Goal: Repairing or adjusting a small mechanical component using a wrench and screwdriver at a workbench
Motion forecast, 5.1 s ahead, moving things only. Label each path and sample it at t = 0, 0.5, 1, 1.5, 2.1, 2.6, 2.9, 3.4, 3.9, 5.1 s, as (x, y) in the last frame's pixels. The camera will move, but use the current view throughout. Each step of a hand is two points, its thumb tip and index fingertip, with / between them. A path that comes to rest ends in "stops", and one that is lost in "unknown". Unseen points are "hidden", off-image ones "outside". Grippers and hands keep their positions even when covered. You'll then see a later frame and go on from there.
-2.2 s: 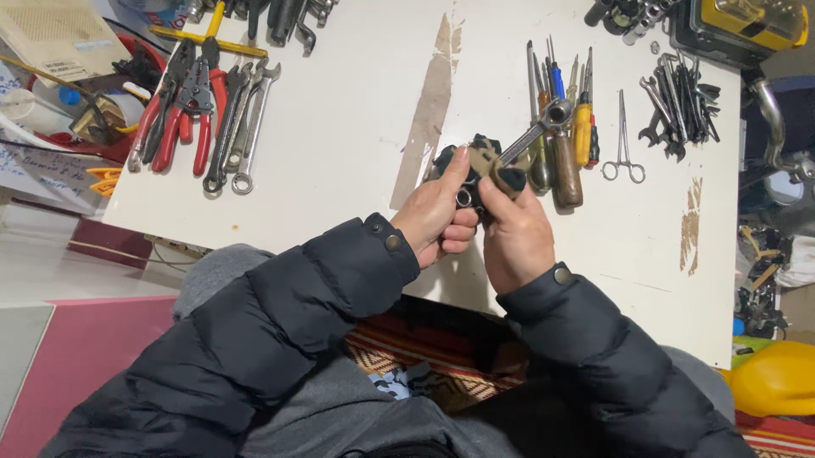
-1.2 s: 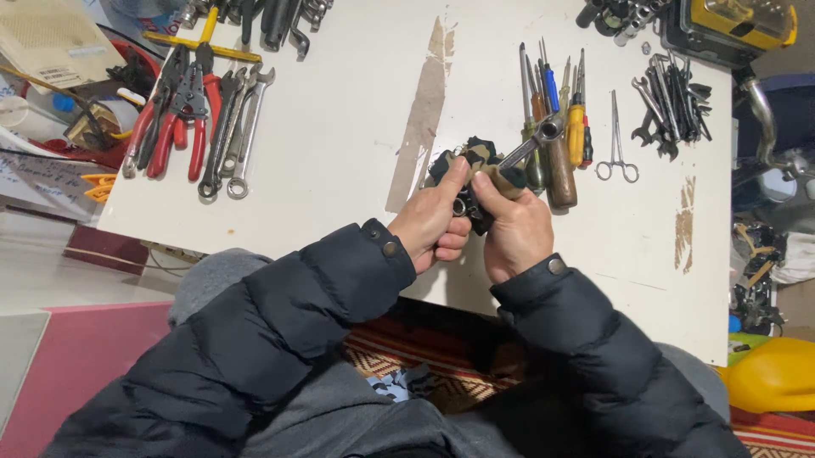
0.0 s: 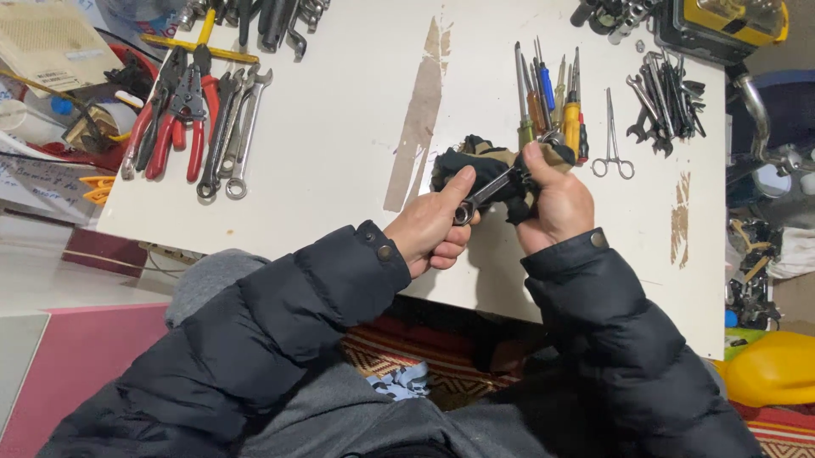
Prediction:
metal double-ended ring wrench: (506, 179) (502, 177) (501, 175) (505, 165) (505, 168) (501, 170) (515, 161) (506, 167) (512, 168) (516, 153)
camouflage cloth rag: (497, 170) (497, 171) (481, 175) (480, 174) (498, 172) (495, 174) (479, 179) (496, 178) (495, 180) (482, 168)
left hand: (471, 166)/(473, 220) (470, 169)/(471, 219) (464, 173)/(470, 216) (466, 159)/(475, 212) (493, 187)/(470, 179) (463, 170)/(464, 204) (471, 163)/(467, 203) (460, 161)/(463, 202) (474, 166)/(470, 203) (478, 168)/(475, 206)
right hand: (530, 140)/(528, 145) (527, 136)/(527, 143) (485, 158)/(487, 164) (471, 163)/(478, 168) (533, 136)/(525, 142) (511, 138)/(513, 140) (484, 158)/(488, 160) (519, 134)/(523, 142) (511, 135)/(513, 142) (503, 162)/(497, 149)

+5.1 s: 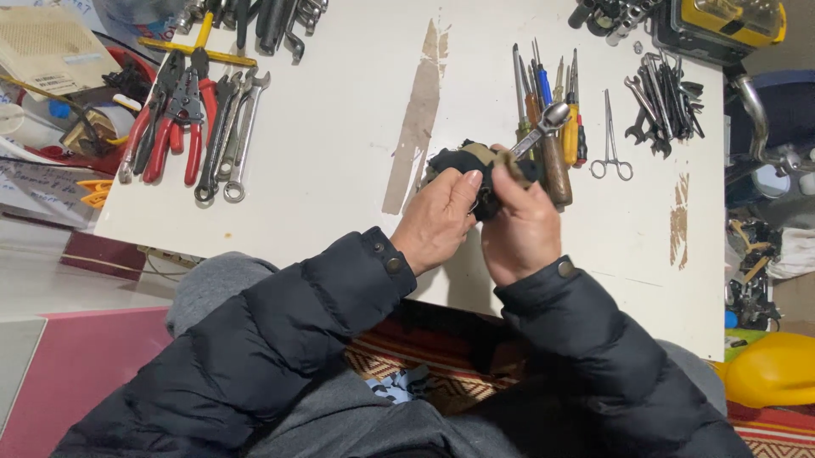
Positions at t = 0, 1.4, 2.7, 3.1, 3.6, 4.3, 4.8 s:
metal double-ended ring wrench: (513, 155) (515, 176) (508, 160) (496, 149) stops
camouflage cloth rag: (480, 170) (496, 164) (492, 165) (499, 182) (486, 180) (480, 178) (475, 177)
left hand: (476, 171)/(473, 209) (482, 185)/(479, 217) (472, 169)/(486, 203) (460, 161)/(487, 168) (466, 152)/(464, 192) (463, 154)/(459, 194) (467, 168)/(461, 201)
right hand: (501, 165)/(494, 152) (542, 144)/(546, 139) (503, 146)/(519, 142) (507, 141)/(522, 143) (498, 153)/(516, 127) (493, 160)/(495, 143) (485, 163)/(481, 155)

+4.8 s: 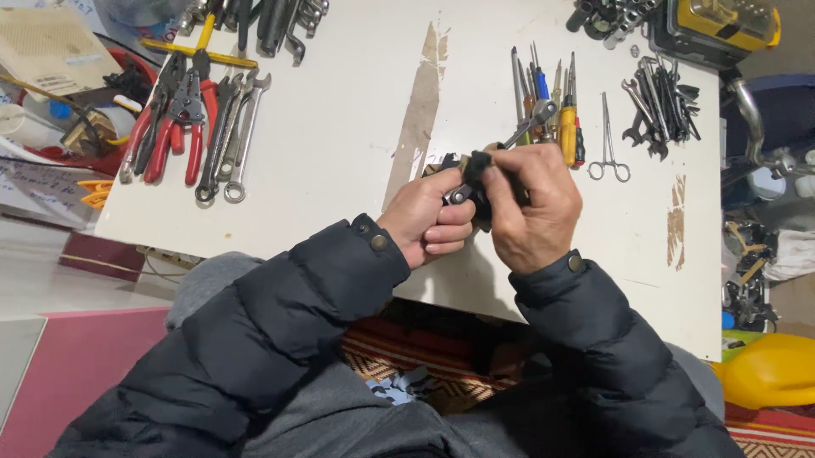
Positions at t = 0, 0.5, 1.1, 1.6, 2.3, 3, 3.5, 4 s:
metal double-ended ring wrench: (503, 149) (495, 144) (485, 143) (495, 143) (513, 170) (501, 145) (489, 147) (501, 148)
camouflage cloth rag: (480, 178) (474, 182) (466, 187) (472, 190) (509, 184) (473, 189) (461, 197) (469, 192)
left hand: (471, 169)/(466, 201) (467, 159)/(456, 190) (466, 147)/(485, 174) (465, 154)/(478, 180) (487, 165)/(498, 190) (452, 155)/(459, 189) (450, 155)/(472, 177) (464, 163)/(480, 185)
right hand: (491, 164)/(486, 156) (484, 166)/(479, 158) (473, 175)/(465, 163) (480, 173)/(470, 162) (537, 139)/(536, 135) (474, 172)/(478, 151) (458, 186)/(460, 182) (474, 177)/(473, 170)

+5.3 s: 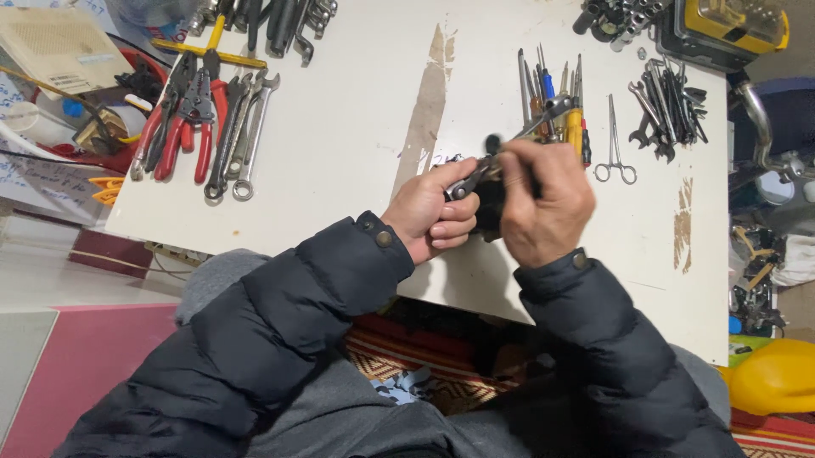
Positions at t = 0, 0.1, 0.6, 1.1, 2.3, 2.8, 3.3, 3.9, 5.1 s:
metal double-ended ring wrench: (507, 149) (506, 154) (497, 150) (509, 176) (511, 181) (517, 170) (514, 176) (498, 163) hidden
camouflage cloth rag: (490, 191) (498, 191) (490, 202) (503, 196) (502, 171) (500, 183) (496, 174) (547, 174) (486, 193)
left hand: (471, 159)/(468, 201) (475, 163)/(500, 185) (473, 156)/(489, 175) (492, 177)/(484, 191) (494, 196)/(491, 204) (491, 180)/(491, 190) (493, 186)/(506, 197) (488, 195)/(501, 175) (466, 191)/(453, 203)
right hand: (504, 150)/(503, 144) (530, 138)/(529, 131) (508, 160)/(515, 146) (524, 153)/(541, 148) (542, 150)/(547, 146) (518, 159)/(526, 149) (522, 151)/(524, 153) (614, 129)/(599, 139) (482, 208)/(504, 181)

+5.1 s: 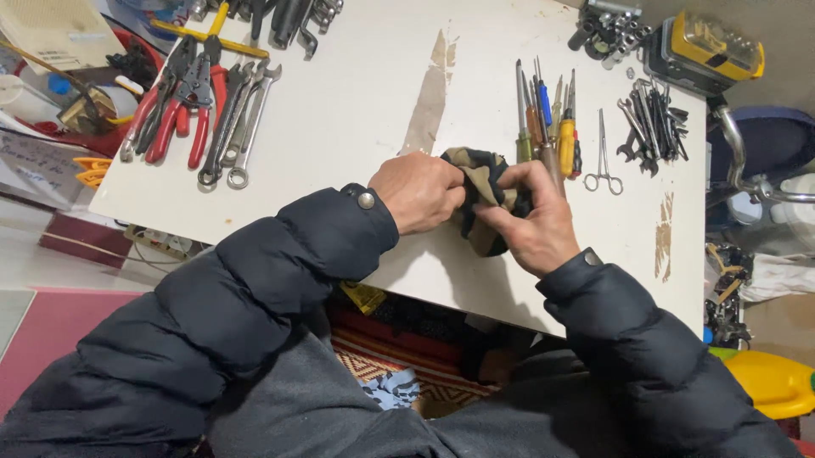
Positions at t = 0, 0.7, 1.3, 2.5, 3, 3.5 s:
camouflage cloth rag: (484, 193) (475, 214) (481, 225) (519, 159) (507, 182) (513, 189)
left hand: (465, 190)/(451, 202) (455, 200)/(438, 205) (454, 210)/(442, 213) (479, 193)/(491, 169) (486, 199)/(493, 181) (497, 205)/(485, 215)
right hand: (479, 208)/(503, 183) (475, 220)/(476, 180) (482, 227)/(465, 194) (540, 115)/(536, 125) (513, 148)/(518, 129) (520, 161)/(518, 147)

